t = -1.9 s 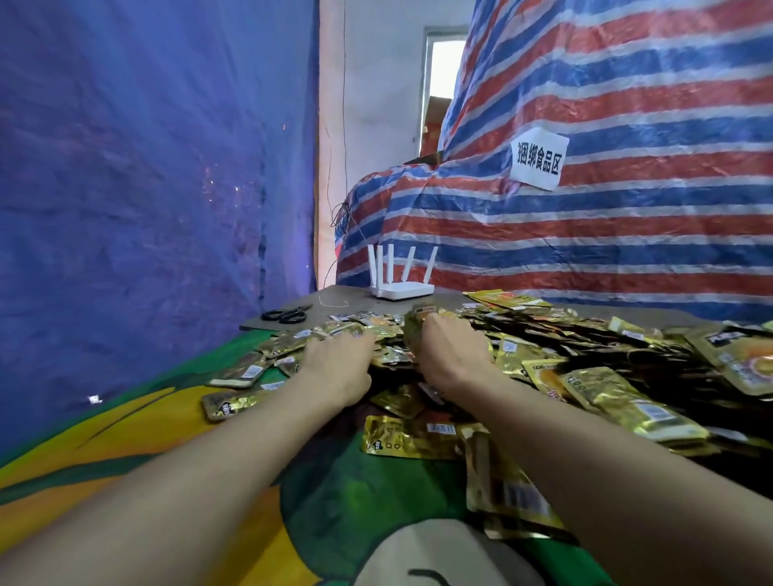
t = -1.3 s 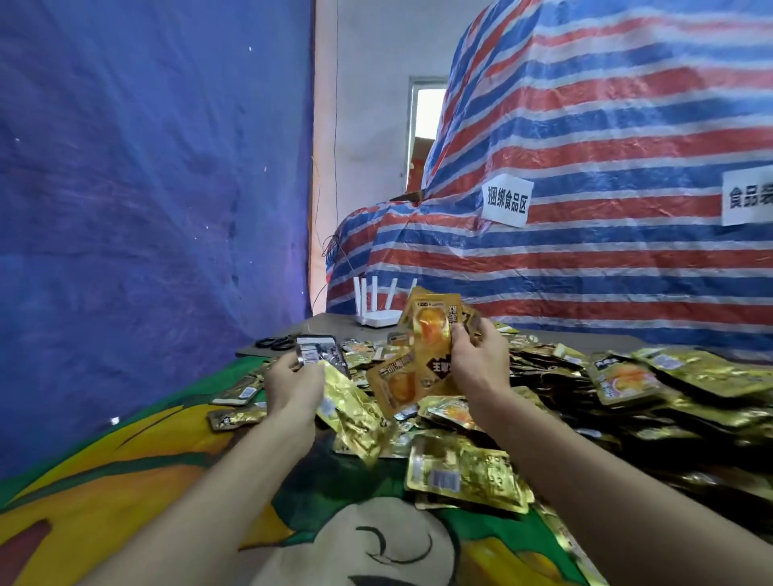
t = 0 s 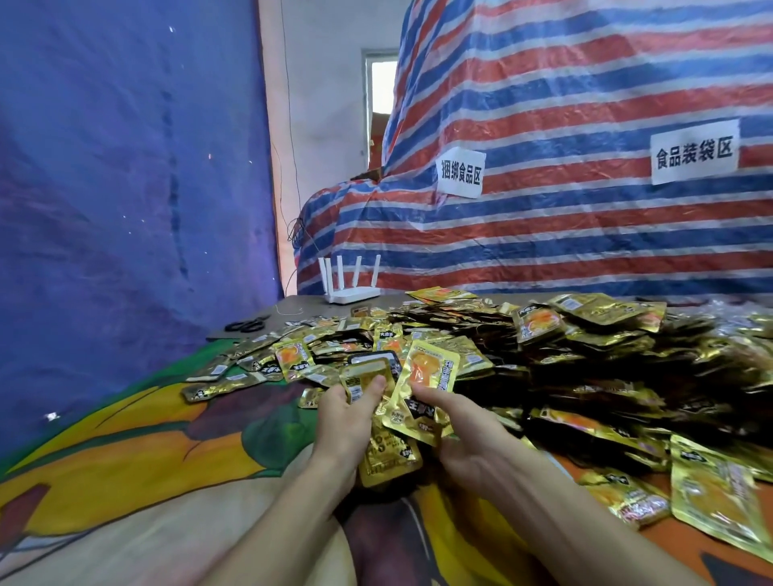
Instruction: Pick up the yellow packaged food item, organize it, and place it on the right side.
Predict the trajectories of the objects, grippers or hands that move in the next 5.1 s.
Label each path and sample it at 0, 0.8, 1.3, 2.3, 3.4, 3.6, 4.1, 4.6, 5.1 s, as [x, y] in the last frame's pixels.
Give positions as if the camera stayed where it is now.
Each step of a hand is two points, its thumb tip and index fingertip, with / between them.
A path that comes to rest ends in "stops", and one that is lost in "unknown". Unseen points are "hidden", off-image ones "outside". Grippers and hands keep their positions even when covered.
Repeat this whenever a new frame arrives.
stack of yellow snack packets: [399, 405] [425, 381] [398, 400] [421, 389] [489, 423] [456, 427] [384, 407] [360, 411] [349, 399]
yellow rubber band: hidden hidden hidden hidden hidden hidden [438, 385] [432, 401] hidden
left hand: [384, 374]/[374, 392] [332, 357]/[305, 358] [397, 360]/[397, 371] [442, 405]/[450, 391] [524, 454]/[522, 443] [487, 428]/[493, 413] [412, 410]/[436, 404] [387, 394]/[403, 372] [368, 385]/[393, 385]
right hand: [399, 393]/[406, 399] [434, 369]/[429, 355] [397, 405]/[406, 361] [437, 387]/[420, 360] outside [697, 410]/[711, 420] [442, 376]/[443, 389] [458, 382]/[459, 383] [426, 388]/[420, 353]

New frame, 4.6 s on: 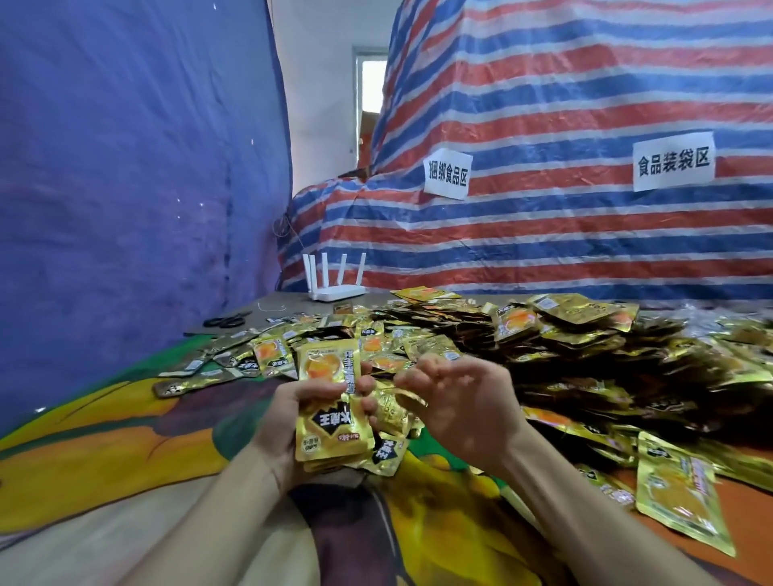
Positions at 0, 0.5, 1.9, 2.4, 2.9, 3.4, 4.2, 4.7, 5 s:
stack of yellow snack packets: [332, 405] [323, 394] [384, 380] [452, 315] hidden hidden hidden hidden hidden
stack of yellow snack packets: hidden hidden hidden hidden hidden hidden [336, 361] [285, 345] [268, 339]
left hand: [360, 388]/[378, 367] [343, 380]/[368, 380] [326, 354]/[349, 374] [372, 413]/[361, 385] [381, 406]/[378, 398] [310, 406]/[326, 362] [306, 373]/[321, 364] [273, 351]/[276, 348] [260, 343]/[261, 343]
right hand: [431, 376]/[433, 377] [400, 382]/[396, 348] [388, 388]/[403, 365] [455, 324]/[447, 298] [417, 343]/[437, 325] [347, 357]/[353, 333] [365, 352]/[363, 348] [352, 309]/[352, 307] [363, 303]/[357, 295]

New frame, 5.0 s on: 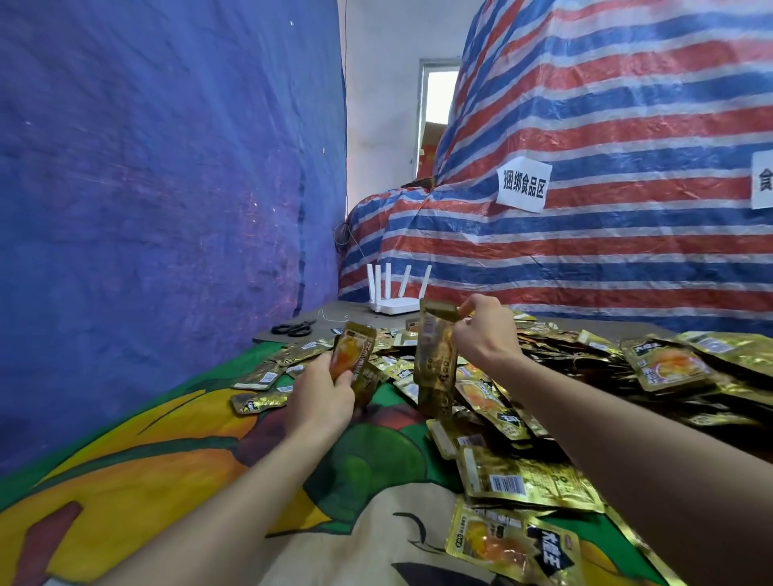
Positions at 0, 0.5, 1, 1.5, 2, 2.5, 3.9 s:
stack of yellow snack packets: [355, 360] [340, 357] [525, 436] [529, 480] [553, 488] [552, 477] [546, 481]
left hand: [347, 365]/[348, 364] [342, 349]/[341, 352] [528, 418]/[478, 410] [533, 476]/[561, 498] [640, 512]/[613, 479] [617, 540]/[594, 458] [593, 537]/[584, 482]
right hand: [465, 325]/[457, 315] [499, 311]/[499, 288] [590, 405]/[583, 374] [559, 456]/[548, 427] [572, 470]/[539, 430] [581, 476]/[559, 438] outside

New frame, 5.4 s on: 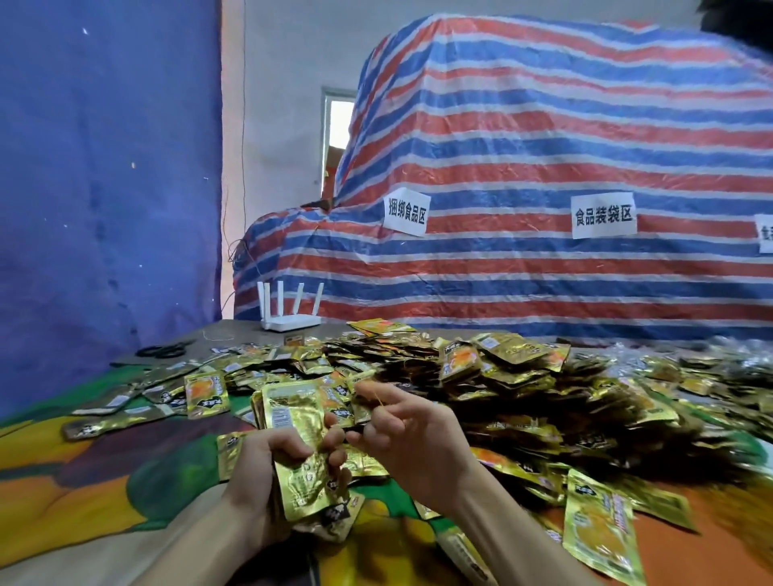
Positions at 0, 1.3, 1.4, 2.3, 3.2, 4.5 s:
stack of yellow snack packets: [300, 449] [302, 424] [308, 435] [379, 380] hidden hidden
stack of yellow snack packets: hidden hidden hidden hidden [198, 394] [178, 396]
left hand: [315, 452]/[336, 424] [323, 428]/[344, 425] [320, 430]/[348, 401] [344, 432]/[351, 435] [190, 397]/[99, 404] [175, 416]/[174, 411]
right hand: [377, 417]/[349, 397] [296, 460]/[327, 407] [308, 450]/[332, 422] [391, 380]/[391, 359] [252, 407]/[276, 398] [282, 397]/[294, 378]

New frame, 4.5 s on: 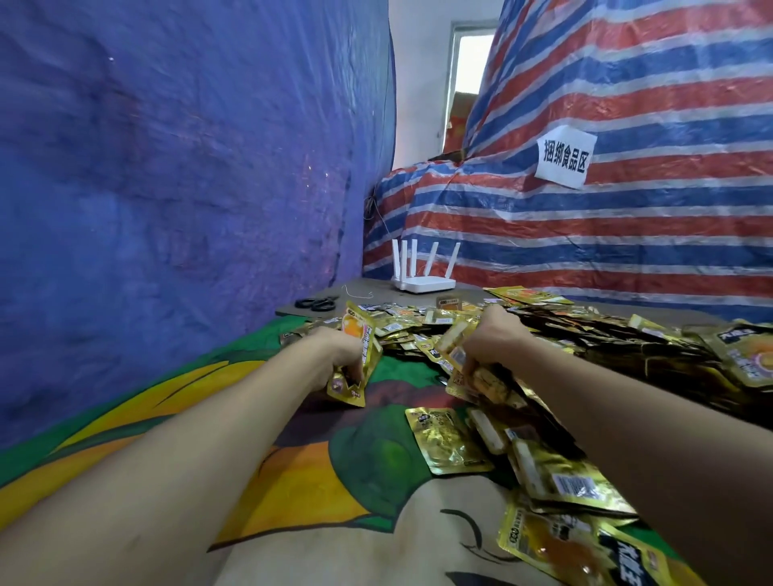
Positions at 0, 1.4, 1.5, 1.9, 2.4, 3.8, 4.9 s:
stack of yellow snack packets: [356, 354] [628, 439] [628, 455] [660, 467] [597, 465] outside [753, 529]
left hand: [357, 376]/[353, 370] [677, 485]/[662, 454] [657, 481]/[652, 470] [713, 551]/[681, 514] [565, 470]/[582, 459] outside outside
right hand: [466, 370]/[480, 350] [658, 463]/[679, 423] [656, 452]/[687, 404] [711, 423]/[682, 393] [669, 456]/[652, 429] outside outside

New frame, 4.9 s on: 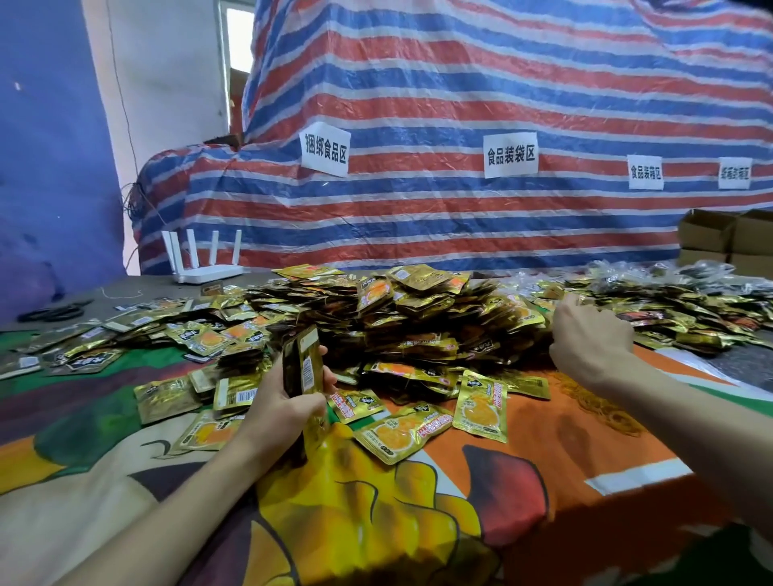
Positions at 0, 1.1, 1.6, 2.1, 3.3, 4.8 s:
stack of yellow snack packets: [306, 384] [293, 385] [290, 386] [296, 389] [305, 389] [247, 393]
yellow rubber band: hidden hidden hidden hidden [333, 367] [279, 369]
left hand: [323, 405]/[331, 354] [309, 402]/[315, 365] [310, 402]/[321, 362] [308, 407]/[327, 363] [324, 406]/[336, 362] [261, 408]/[290, 369]
right hand: [574, 336]/[575, 314] [326, 355]/[324, 338] [335, 395]/[329, 388] [434, 371]/[433, 374] [335, 389]/[343, 400] [281, 376]/[291, 361]

